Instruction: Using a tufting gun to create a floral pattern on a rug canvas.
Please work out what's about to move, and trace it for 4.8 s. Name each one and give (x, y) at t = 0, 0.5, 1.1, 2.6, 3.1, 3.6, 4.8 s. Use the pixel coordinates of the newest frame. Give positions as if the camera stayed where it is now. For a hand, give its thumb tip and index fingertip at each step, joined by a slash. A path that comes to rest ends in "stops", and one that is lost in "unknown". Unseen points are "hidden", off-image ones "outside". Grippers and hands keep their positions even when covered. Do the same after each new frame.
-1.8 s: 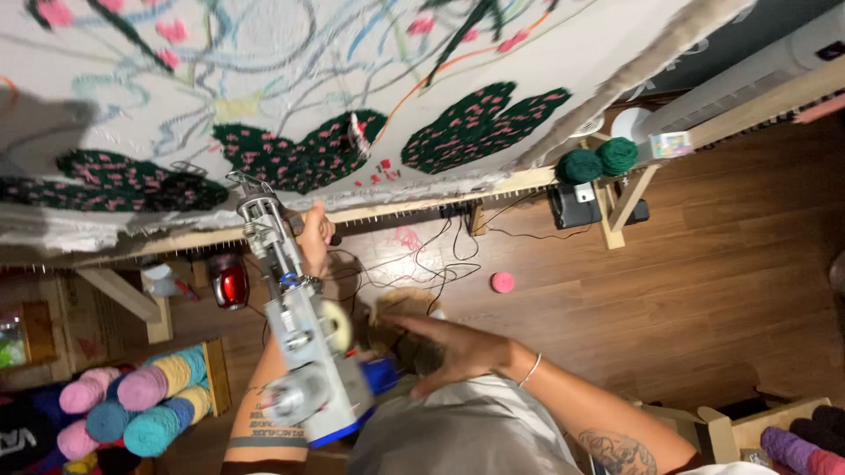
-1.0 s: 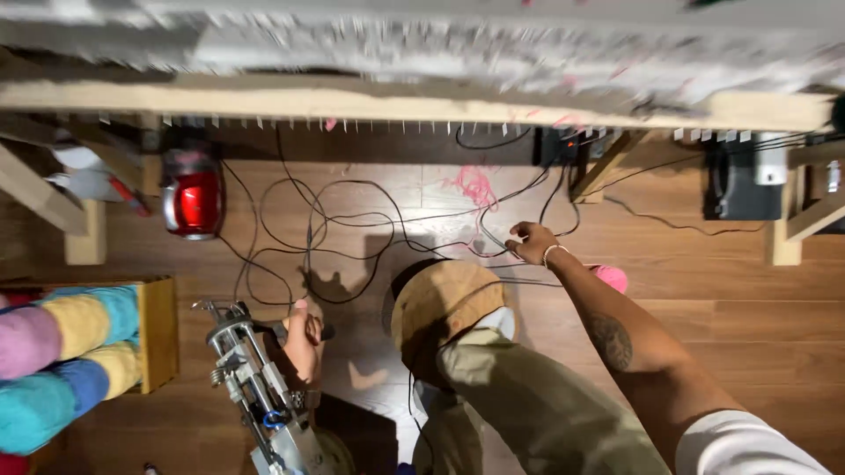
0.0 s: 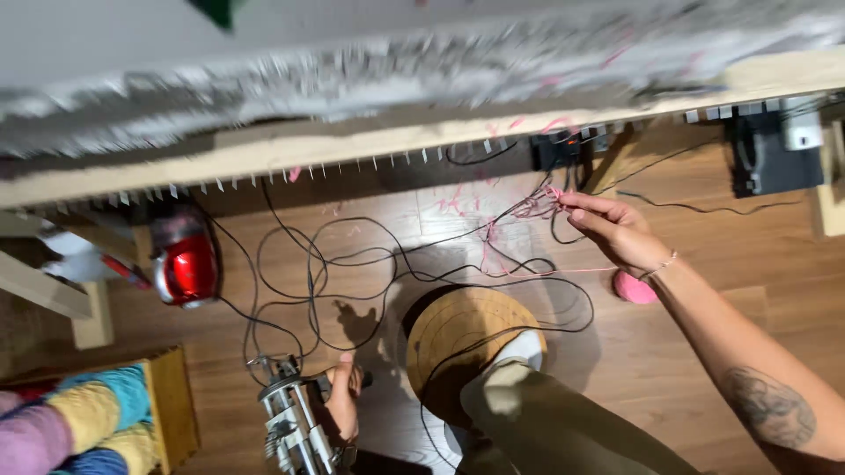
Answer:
white and blue tufting gun: (296, 429) (314, 454) (383, 426) (429, 439) (429, 443) (430, 433) (432, 435)
pink yarn strand: (531, 208) (539, 165) (438, 364) (429, 457) (428, 453) (427, 462) (417, 447)
left hand: (345, 357)/(344, 389) (326, 345)/(327, 379) (379, 322)/(364, 355) (408, 343)/(420, 346) (417, 344)/(413, 352) (419, 345)/(420, 352) (425, 366)/(430, 354)
right hand: (577, 212)/(564, 198) (631, 134)/(591, 122) (488, 264)/(484, 255) (470, 392)/(455, 380) (462, 382)/(450, 366) (445, 419)/(438, 400) (434, 393)/(440, 360)

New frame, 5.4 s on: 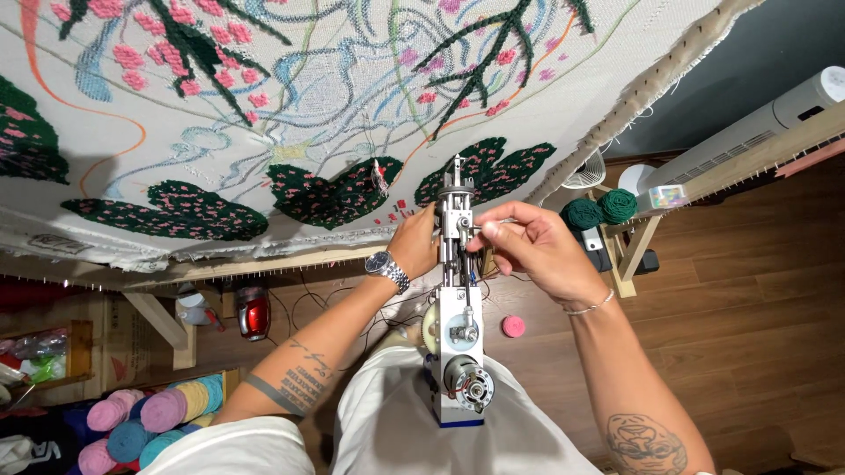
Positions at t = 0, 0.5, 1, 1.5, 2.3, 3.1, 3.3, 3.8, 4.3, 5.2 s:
white and blue tufting gun: (459, 301) (441, 310) (417, 303) (417, 297) (434, 298) (437, 304) (438, 302) (439, 305) (435, 304) (430, 299)
pink yarn strand: (481, 244) (455, 211) (402, 196) (403, 208) (431, 211) (440, 214) (440, 215) (440, 219) (430, 212) (418, 214)
wire yarn threader with tag: (380, 175) (380, 175) (380, 175) (379, 156) (391, 161) (378, 168) (380, 166) (385, 172) (366, 186) (364, 180)
left hand: (452, 231)/(451, 206) (435, 226)/(440, 214) (396, 224)/(408, 216) (396, 217)/(405, 209) (425, 221)/(431, 211) (433, 221)/(441, 213) (429, 220)/(440, 210) (430, 216)/(439, 204) (420, 207)/(430, 198) (415, 198)/(427, 192)
right hand: (486, 231)/(476, 226) (455, 180)/(453, 194) (396, 178)/(400, 186) (378, 115)/(386, 112) (404, 157)/(398, 148) (415, 162)/(397, 142) (418, 177)/(398, 162) (414, 184)/(409, 185) (446, 176)/(441, 165) (461, 237)/(447, 224)

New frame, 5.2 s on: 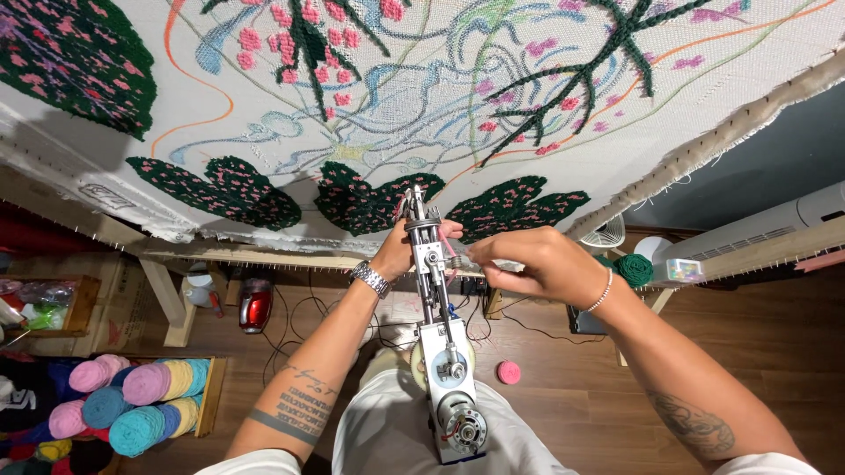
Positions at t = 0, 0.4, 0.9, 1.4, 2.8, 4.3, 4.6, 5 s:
pink yarn strand: (452, 248) (452, 243) (447, 233) (439, 237) (475, 209) (465, 231) (502, 232) (456, 243)
wire yarn threader with tag: (401, 206) (397, 204) (387, 205) (395, 199) (530, 242) (504, 300) (488, 289) (541, 283)
left hand: (445, 230)/(456, 227) (448, 232)/(455, 232) (440, 235)/(448, 228) (441, 236)/(446, 235) (462, 241)/(467, 232) (465, 243)/(469, 246) (459, 251)/(463, 244) (463, 255)/(464, 256)
right hand: (488, 277)/(478, 262) (470, 249)/(466, 236) (456, 226)/(453, 211) (428, 215)/(422, 201) (523, 228)/(520, 227) (491, 237)/(486, 243) (546, 230)/(541, 232) (575, 223)/(573, 218)

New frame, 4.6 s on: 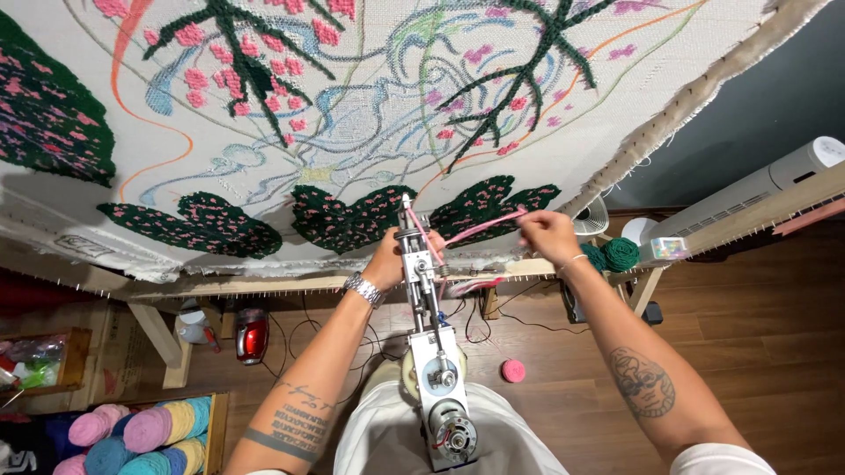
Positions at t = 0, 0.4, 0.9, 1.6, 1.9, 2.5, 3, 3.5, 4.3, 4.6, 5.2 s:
pink yarn strand: (478, 230) (429, 245) (431, 244) (432, 246) (431, 252) (458, 255) (484, 270) (514, 275) (525, 282) (538, 285) (544, 291)
wire yarn threader with tag: (473, 286) (522, 274) (502, 262) (470, 243) (541, 212) stops
left hand: (435, 253)/(439, 246) (438, 256)/(440, 257) (442, 254)/(447, 252) (449, 257)/(453, 246) (441, 268)/(438, 270) (450, 283)/(453, 263) (427, 261)/(418, 256) (427, 259)/(414, 253) (427, 258)/(423, 255) (425, 257)/(422, 251) (425, 259)/(417, 251)
right hand: (520, 222)/(516, 224) (545, 211)/(542, 206) (483, 218)/(480, 215) (533, 181)/(521, 180) (591, 157)/(582, 157) (475, 284)/(463, 269) (536, 281)/(530, 285) (604, 290)/(598, 298) (628, 305)/(626, 313) (644, 311)/(641, 320) (671, 322)/(666, 332)

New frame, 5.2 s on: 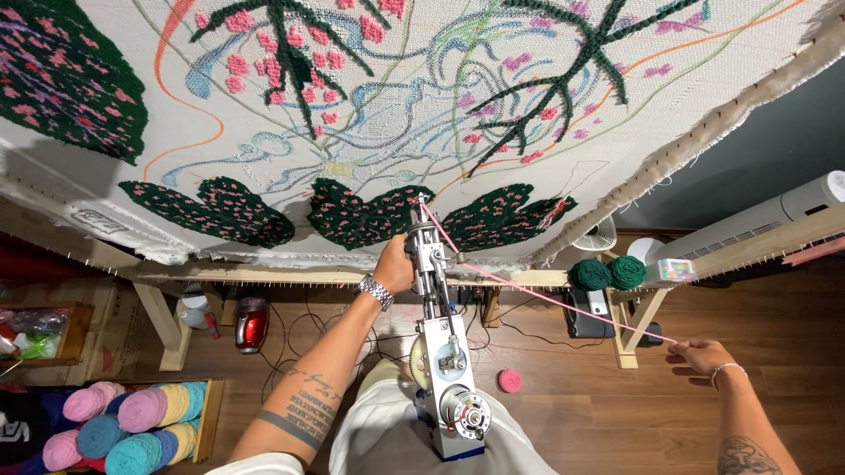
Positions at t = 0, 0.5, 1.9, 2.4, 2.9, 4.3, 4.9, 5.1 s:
white and blue tufting gun: (442, 330) (441, 329) (446, 344) (446, 346) (431, 330) (658, 315) (822, 323) outside
pink yarn strand: (548, 300) (540, 308) (458, 252) (458, 254) (427, 241) (583, 176) (730, 126) (773, 96)
left hand: (436, 257)/(428, 248) (432, 257)/(427, 250) (451, 272)/(460, 267) (451, 274)/(460, 270) (417, 259)/(421, 249) (556, 246)/(553, 250) (664, 214)/(637, 215) (663, 211)/(652, 215)
right hand: (673, 342)/(667, 351) (661, 329)/(655, 339) (466, 279)/(465, 270) (466, 273)/(468, 266) (472, 362)/(458, 326) (662, 401)/(665, 383) (807, 426)/(810, 408) outside

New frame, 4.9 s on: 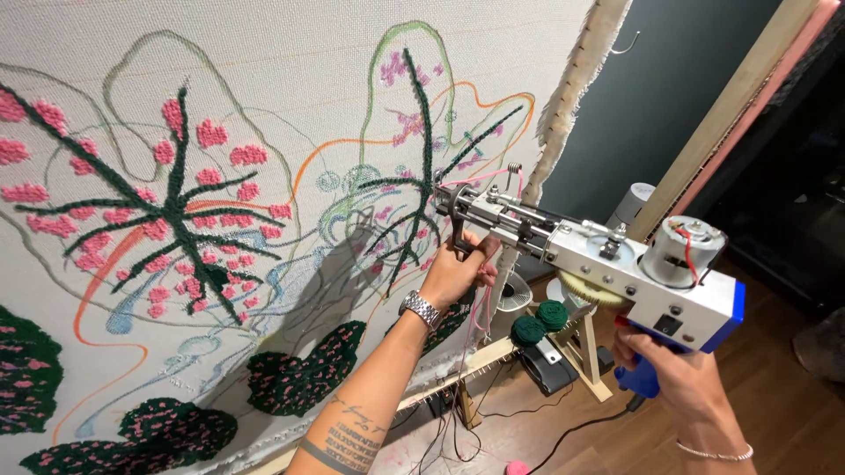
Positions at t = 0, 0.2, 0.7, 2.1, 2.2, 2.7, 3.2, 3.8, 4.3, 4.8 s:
white and blue tufting gun: (601, 268) (617, 250) (624, 213) (628, 222) (627, 220) (623, 196) (600, 164) (567, 160) (548, 164) (536, 169)
pink yarn strand: (495, 178) (503, 156) (499, 111) (501, 228) (501, 227) (479, 213) (446, 199) (425, 206) (415, 204) (389, 276)
left hand: (492, 243)/(481, 250) (489, 242)/(488, 246) (494, 225)/(499, 223) (487, 247)/(489, 241) (483, 240)/(490, 237) (469, 201)/(467, 208) (432, 165)/(443, 195) (383, 158)/(409, 184) (361, 135)/(400, 176) (346, 131)/(390, 178)
right hand: (627, 334)/(627, 322) (645, 324)/(638, 307) (655, 292)/(642, 274) (645, 296)/(640, 274) (643, 296)/(639, 273) (642, 276)/(631, 258) (614, 248)/(603, 234) (573, 246)/(568, 233) (543, 244)/(542, 236) (530, 248)/(526, 239)

